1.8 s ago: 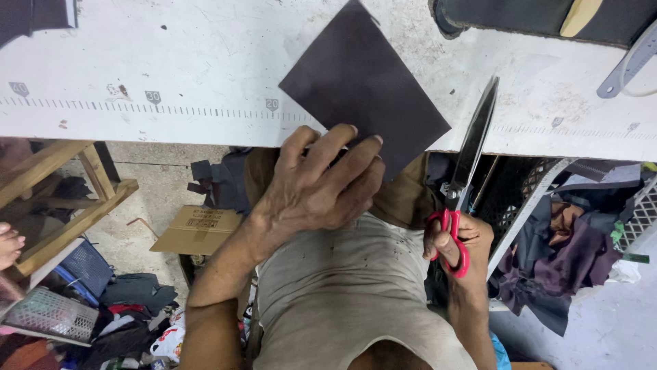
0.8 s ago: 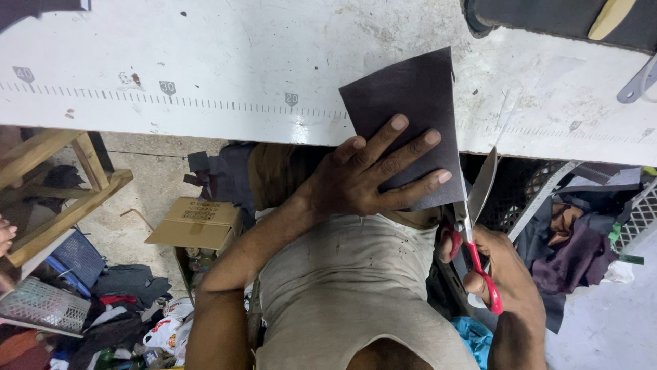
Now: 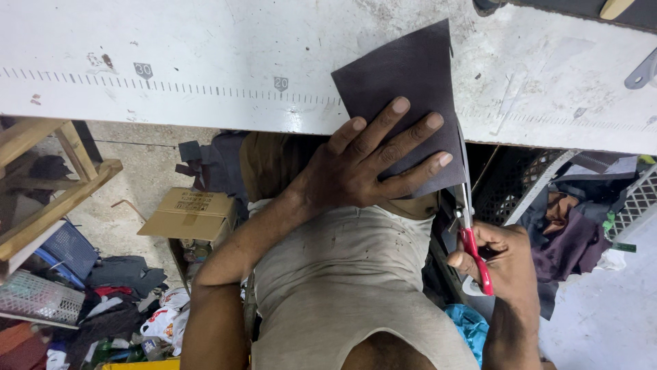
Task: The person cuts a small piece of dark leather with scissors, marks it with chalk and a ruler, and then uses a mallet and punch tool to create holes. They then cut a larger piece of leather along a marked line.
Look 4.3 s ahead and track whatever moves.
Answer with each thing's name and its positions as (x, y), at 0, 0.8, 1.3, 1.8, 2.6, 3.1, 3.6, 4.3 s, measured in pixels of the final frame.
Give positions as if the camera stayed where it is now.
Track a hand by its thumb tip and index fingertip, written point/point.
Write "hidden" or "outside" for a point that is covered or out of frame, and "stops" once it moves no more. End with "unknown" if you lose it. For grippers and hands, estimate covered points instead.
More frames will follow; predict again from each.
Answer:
small dark leather piece with grey backing: (404, 109) (412, 114) (417, 118) (357, 57) (358, 96) (364, 100) stops
red-handled scissors: (467, 211) (463, 178) (465, 164) (479, 161) (454, 215) (439, 182) (435, 174) (437, 169)
left hand: (417, 173)/(438, 153) (417, 179)/(439, 159) (414, 192)/(435, 162) (295, 122)/(321, 85) (374, 136)/(404, 118) stops
right hand: (445, 254)/(465, 255) (440, 232)/(452, 227) (435, 207)/(448, 210) (458, 209)/(457, 210) (458, 278)/(435, 262) (423, 235)/(418, 223) (401, 221)/(417, 220) (414, 219)/(419, 219)

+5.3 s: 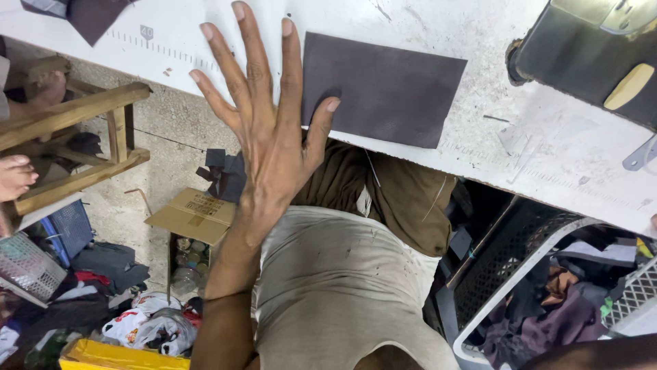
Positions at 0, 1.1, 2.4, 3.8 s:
yellow tailor's chalk: (628, 86) (585, 108) (500, 89) (521, 81)
left hand: (330, 99)/(286, 41) (346, 103)/(302, 58) (365, 106)/(359, 43) (382, 16)/outside
right hand: (576, 225)/(571, 223) (620, 109)/(632, 93) (506, 89)/(519, 82) (528, 87)/(537, 79)

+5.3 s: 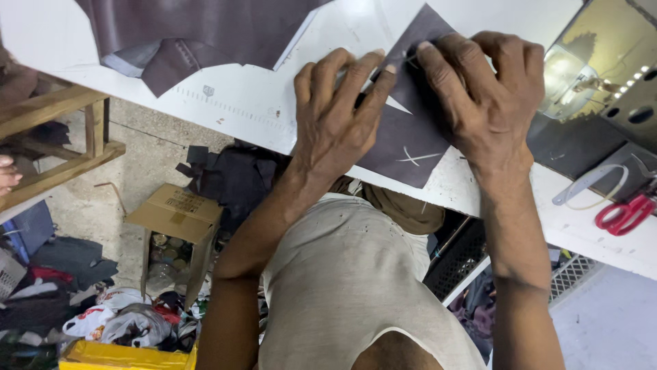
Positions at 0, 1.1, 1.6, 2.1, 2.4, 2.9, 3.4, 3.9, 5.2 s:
small dark leather piece with grey backing: (395, 144) (386, 167) (395, 182) (417, 203) (416, 168) (423, 166) (423, 166) (414, 166) (416, 152)
yellow tailor's chalk: hidden (567, 249) (574, 236) (582, 263) (586, 280) (469, 313) (436, 266) (432, 210) (435, 205)
steel ruler: (593, 177) (574, 208) (606, 183) (599, 174) (603, 212) (470, 217) (356, 158) (309, 140) (308, 131)
larger square dark leather piece: (426, 62) (472, 98) stops
left hand: (375, 89)/(387, 71) (347, 163)/(322, 139) (364, 165)/(346, 147) (362, 190)/(366, 191) (400, 205)/(414, 199) (433, 263)/(438, 239) (320, 176)/(305, 175) (319, 152)/(274, 133) (317, 134)/(287, 125)
right hand: (434, 57)/(422, 41) (556, 222)/(571, 227) (566, 211)/(577, 221) (578, 214)/(581, 229) (573, 262)/(560, 271) (442, 307)/(444, 306) (409, 239)/(417, 229) (413, 178)/(425, 164) (414, 171)/(430, 157)

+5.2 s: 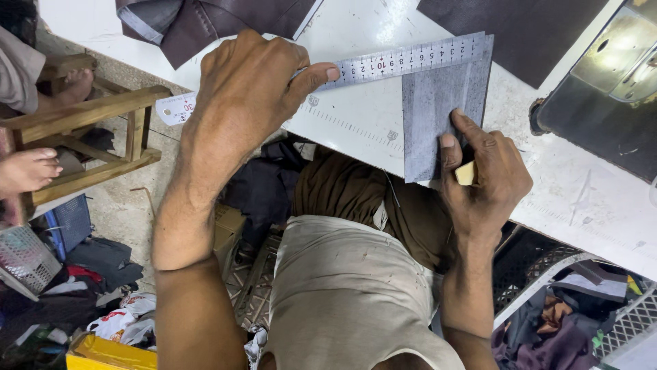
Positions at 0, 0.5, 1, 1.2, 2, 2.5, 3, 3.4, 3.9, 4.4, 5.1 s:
yellow tailor's chalk: (465, 174) (480, 163) (466, 145) (461, 151) (482, 136) (497, 130) (523, 91) (570, 32) (620, 22) (498, 129) (499, 124)
larger square dark leather piece: (513, 31) (513, 31) (513, 31) (513, 31) (513, 31) (513, 31) (513, 31) (506, 18) outside (596, 28) (596, 28)
left hand: (333, 79)/(302, 72) (329, 78)/(285, 96) (333, 77)/(289, 91) (330, 76)/(295, 84) (335, 78)/(295, 88) (331, 82)/(286, 103) (323, 87)/(284, 109) (335, 78)/(297, 95) (327, 77)/(292, 90) (334, 84)/(293, 94) (335, 79)/(288, 98)
right hand: (442, 133)/(461, 117) (485, 154)/(467, 133) (474, 138)/(471, 118) (464, 139)/(466, 122) (483, 137)/(490, 128) (503, 134)/(514, 136) (546, 89)/(541, 58) (563, 41)/(595, 12) (594, 55)/(583, 53) (480, 134)/(532, 113) (488, 128)/(523, 114)

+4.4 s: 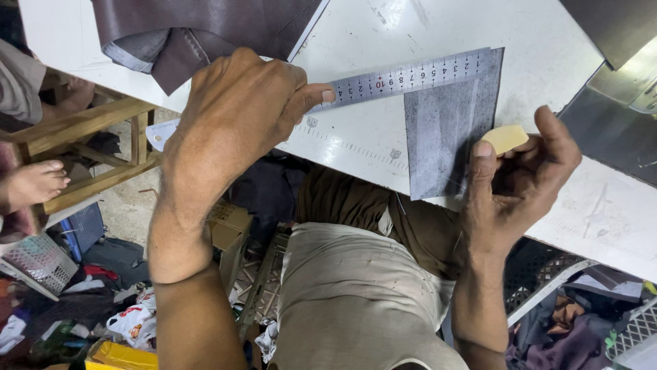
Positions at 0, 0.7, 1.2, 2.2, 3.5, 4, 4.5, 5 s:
small dark leather piece with grey backing: (452, 125) (452, 125) (452, 125) (452, 125) (466, 132) (458, 154) stops
yellow tailor's chalk: (504, 139) (506, 132) (501, 127) (500, 74) hidden (468, 269) (479, 258) (497, 241)
steel ruler: (320, 97) (323, 95) (323, 95) (314, 93) (393, 138) (360, 198) (347, 193) (350, 192)
left hand: (330, 98)/(288, 108) (331, 92)/(283, 112) (330, 94)/(284, 112) (325, 94)/(276, 111) (425, 150)/(378, 116) (361, 201)/(329, 206) (356, 197)/(326, 192) (355, 194)/(327, 194)
right hand: (485, 145)/(541, 121) (494, 137)/(532, 122) (502, 134)/(538, 112) (501, 88)/(523, 71) (462, 189)/(471, 198) (454, 271)/(464, 246) (475, 260)/(484, 243) (492, 242)/(506, 241)

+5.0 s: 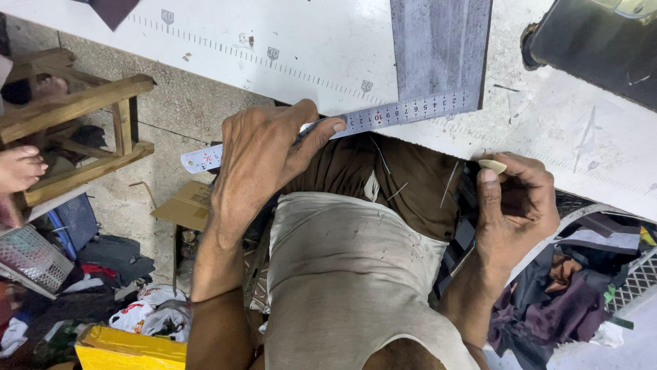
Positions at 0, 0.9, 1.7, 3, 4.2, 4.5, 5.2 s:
yellow tailor's chalk: (492, 165) (501, 144) (505, 90) (480, 97) (470, 94) (471, 96) (525, 68)
steel ruler: (333, 127) (336, 123) (334, 121) (331, 122) (325, 126) (323, 125) outside
left hand: (337, 126)/(309, 134) (340, 122)/(306, 131) (339, 119)/(303, 131) (339, 120)/(301, 134) (334, 121)/(302, 135) (332, 121)/(297, 136) outside
right hand: (486, 167)/(501, 164) (496, 150)/(521, 137) (506, 99)/(525, 89) (484, 100)/(502, 88) (471, 93)/(489, 80) (473, 109)/(490, 99) (525, 75)/(533, 65)

